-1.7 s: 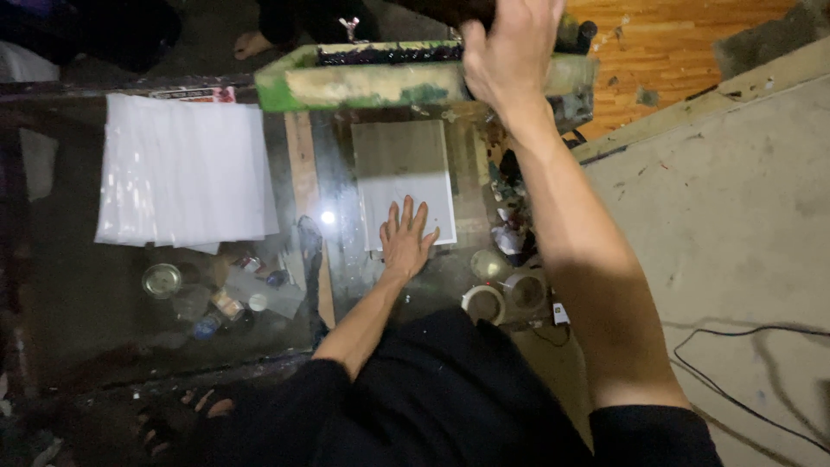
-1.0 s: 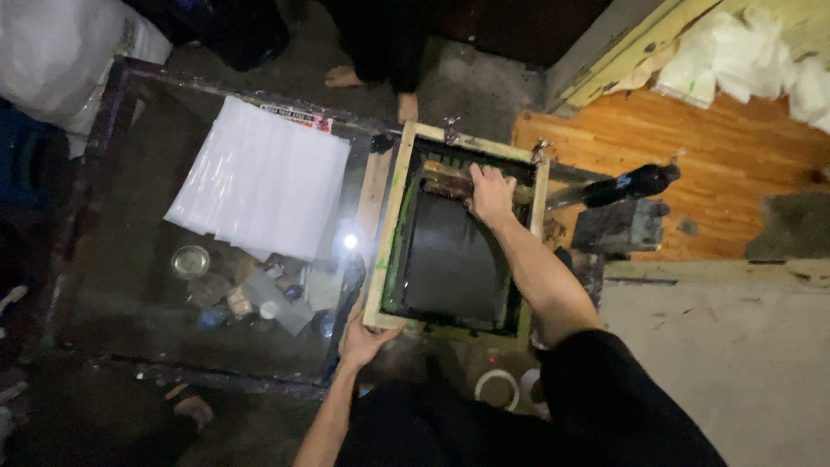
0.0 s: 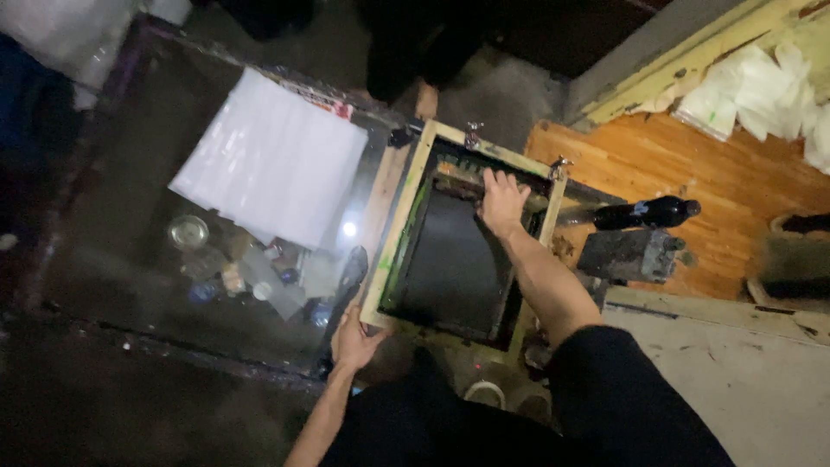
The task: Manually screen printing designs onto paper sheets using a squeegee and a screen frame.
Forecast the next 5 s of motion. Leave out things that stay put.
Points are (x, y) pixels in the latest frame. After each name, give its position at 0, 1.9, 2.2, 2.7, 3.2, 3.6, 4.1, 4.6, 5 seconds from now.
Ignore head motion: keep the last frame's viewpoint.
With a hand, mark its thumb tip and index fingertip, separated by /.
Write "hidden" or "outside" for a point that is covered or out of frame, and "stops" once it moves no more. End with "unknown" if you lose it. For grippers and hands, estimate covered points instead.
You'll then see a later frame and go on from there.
wooden screen printing frame: (463, 243) (539, 130) (549, 174) (587, 176) (574, 182) (564, 187) (546, 239) (461, 241) (457, 243)
wooden squeegee: (482, 184) hidden (651, 135) (650, 136) (633, 139) (619, 141) (597, 195) (491, 191) (456, 306)
stack of translucent white sheets: (272, 158) (272, 158) (275, 164) (287, 186) stops
translucent white sheet: hidden (72, 298) (90, 304) (90, 304) hidden hidden hidden hidden hidden
translucent white sheet: hidden hidden hidden (377, 254) (461, 265) (460, 261) (469, 276) stops
left hand: (390, 328)/(363, 326) (161, 281)/(120, 295) (304, 203)/(293, 173) (393, 292)/(389, 259) (474, 313)/(468, 278) (475, 311)/(473, 274) (450, 301)/(440, 277) (391, 334)/(375, 315) (396, 333)/(375, 324)
right hand: (483, 206)/(488, 181) (641, 137)/(646, 102) (651, 166)/(689, 134) (643, 147)/(694, 117) unknown

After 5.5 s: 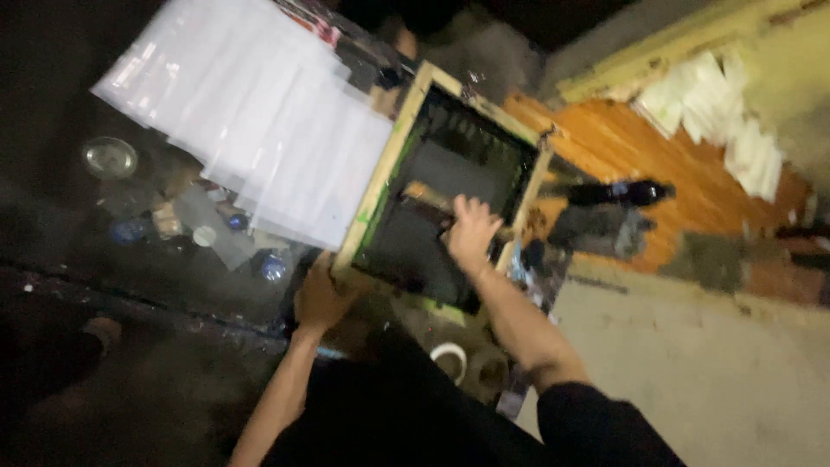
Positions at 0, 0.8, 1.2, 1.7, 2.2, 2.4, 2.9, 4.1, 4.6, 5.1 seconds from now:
wooden screen printing frame: (444, 195) (539, 188) (600, 178) (627, 176) (602, 186) (590, 188) (589, 190) (457, 199) (454, 208) (442, 193)
wooden squeegee: (454, 211) (625, 235) (711, 165) (722, 152) (704, 171) (699, 176) (695, 180) (488, 144) (524, 126) (541, 121)
translucent white sheet: (456, 239) (456, 239) (420, 226) (160, 249) (324, 395) (324, 395) (324, 395) hidden hidden hidden
translucent white sheet: hidden hidden hidden hidden (432, 227) (472, 242) (475, 236) hidden hidden hidden
left hand: (371, 278)/(341, 259) (417, 218)/(405, 176) (358, 230)/(350, 239) (249, 225)/(190, 202) (407, 239)/(414, 221) (452, 270)/(449, 234) (459, 268)/(453, 227) (364, 285)/(338, 274) (364, 286)/(339, 273) (357, 279)/(333, 275)
right hand: (455, 228)/(459, 203) (594, 243)/(619, 216) (663, 184)/(721, 141) (686, 173)/(747, 133) (666, 186)/(716, 144) (647, 189)/(695, 150) (644, 200)/(688, 160) (473, 164)/(485, 142) (480, 150)/(510, 109) (515, 395)/(554, 395)

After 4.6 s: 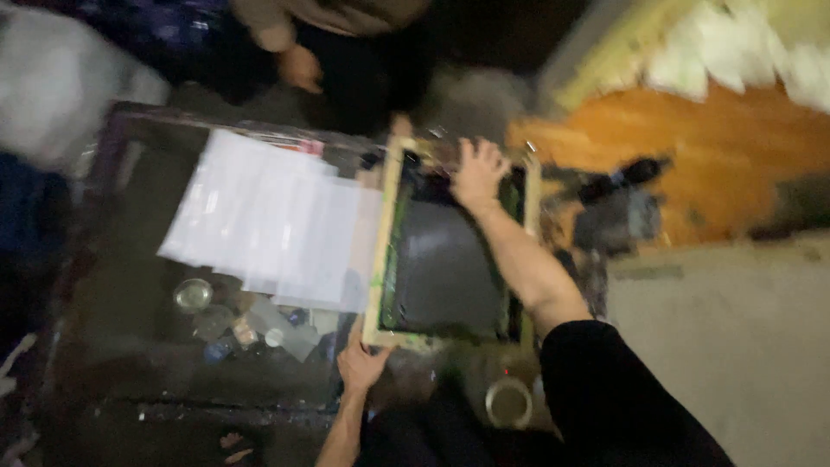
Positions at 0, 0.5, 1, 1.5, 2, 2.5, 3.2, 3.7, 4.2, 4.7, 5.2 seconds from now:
wooden screen printing frame: (454, 246) (439, 236) (440, 238) (469, 239) (484, 219) (482, 212) (473, 211) (476, 212) (473, 217) (452, 240) (455, 235)
translucent white sheet: hidden hidden hidden hidden (448, 262) (244, 330) (113, 346) stops
translucent white sheet: hidden hidden hidden hidden hidden hidden (334, 246) (439, 274) (446, 287) hidden hidden
left hand: (394, 344)/(369, 338) (387, 339)/(363, 342) (388, 338)/(364, 343) (397, 314)/(373, 305) (400, 280)/(390, 268) (216, 375)/(217, 381) (356, 268)/(361, 248) (476, 298)/(467, 265) (470, 294)/(449, 288) (394, 342)/(380, 321) (400, 342)/(385, 320)
right hand: (453, 188)/(464, 145) (589, 416)/(631, 406) (582, 425)/(611, 407) (574, 334)/(602, 327) (580, 231)/(591, 215) (579, 233)/(591, 216) (572, 231)/(578, 222) (562, 232)/(565, 228) (559, 242)/(560, 233) (596, 378)/(637, 372) (581, 391)/(611, 381)

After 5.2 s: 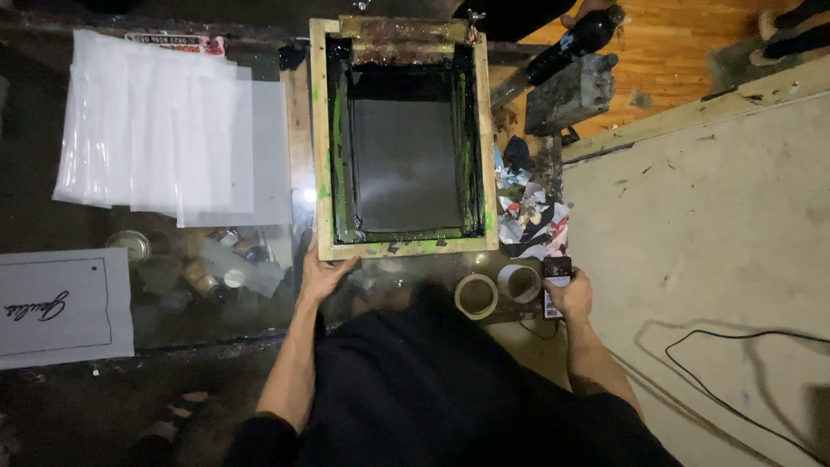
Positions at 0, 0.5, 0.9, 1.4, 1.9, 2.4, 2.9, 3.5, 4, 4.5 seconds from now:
wooden screen printing frame: (403, 140) (401, 142) (399, 141) (398, 137) (399, 150) (401, 143) (424, 108) (395, 143) (393, 149) (434, 91)
wooden squeegee: (402, 39) (402, 39) (402, 39) (402, 39) (396, 42) (410, 220) (453, 117) (402, 222) (389, 85) (479, 59)
left hand: (361, 260)/(343, 241) (363, 261)/(343, 242) (362, 262)/(343, 244) (358, 262)/(343, 247) (357, 262)/(344, 254) (360, 249)/(342, 241) (351, 208)/(334, 198) (349, 257)/(325, 261) (344, 259)/(322, 263) (325, 173)/(312, 129)
right hand: (542, 281)/(569, 268) (541, 279)/(566, 270) (540, 280)/(571, 269) (486, 136)/(494, 119) (405, 73)/(410, 38) (433, 220)/(432, 196) (484, 122)/(494, 81) (414, 239)/(413, 210) (399, 113)/(395, 83) (503, 87)/(508, 35)

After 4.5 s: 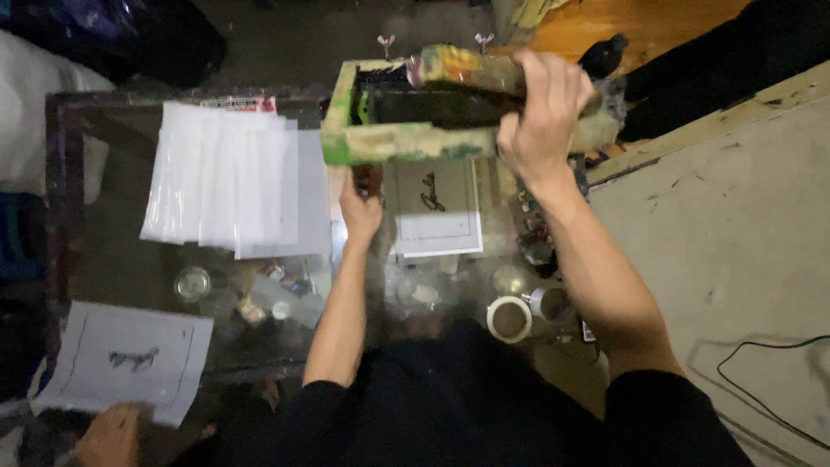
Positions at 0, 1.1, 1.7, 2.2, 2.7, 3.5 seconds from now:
wooden screen printing frame: (460, 114) hidden (467, 95) (468, 105) (426, 173) (427, 170)
wooden squeegee: (490, 73) hidden (491, 32) (493, 43) (432, 102) (447, 238)
translucent white sheet: hidden (348, 181) (431, 190) (434, 194) hidden hidden
left hand: (367, 197)/(356, 160) (363, 208)/(360, 189) (461, 230)/(449, 201) (456, 232)/(443, 205) (396, 276)/(372, 259) (393, 278)/(367, 285)

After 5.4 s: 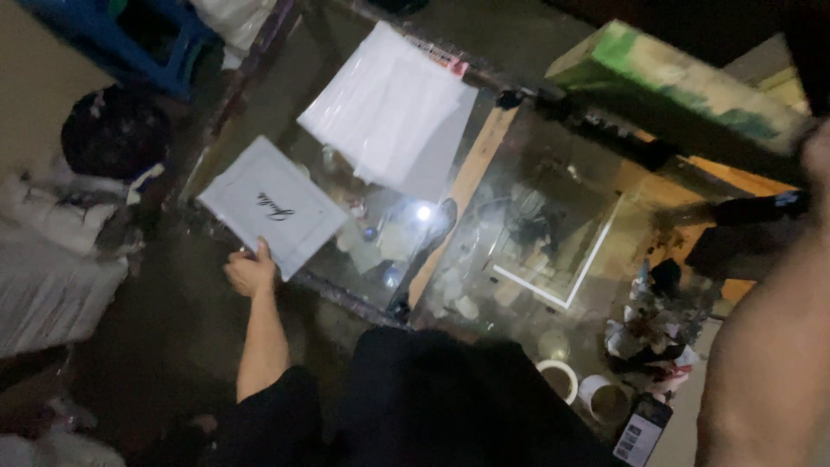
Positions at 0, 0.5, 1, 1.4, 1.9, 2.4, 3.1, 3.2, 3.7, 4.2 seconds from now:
wooden screen printing frame: hidden (685, 124) (695, 105) (729, 125) (716, 138) (692, 136) (674, 152) (672, 154) (556, 200) (549, 203)
wooden squeegee: hidden (800, 64) outside (822, 46) (801, 63) (764, 75) (740, 100) (736, 104) (598, 151) (532, 269)
stack of translucent white sheets: (389, 114) (387, 100) (425, 148) (421, 150) (412, 148) stops
translucent white sheet: (272, 205) (244, 178) stops
translucent white sheet: hidden hidden hidden hidden (485, 195) (539, 213) (564, 218) (559, 233) stops
left hand: (260, 240)/(249, 254) (388, 86)/(354, 58) (409, 114)/(379, 120) (408, 119)/(368, 111) (479, 222)/(483, 192) (530, 256)/(538, 227) (554, 257)/(557, 227) (543, 241)/(536, 217) (469, 274)/(456, 247) (471, 272)/(457, 250)

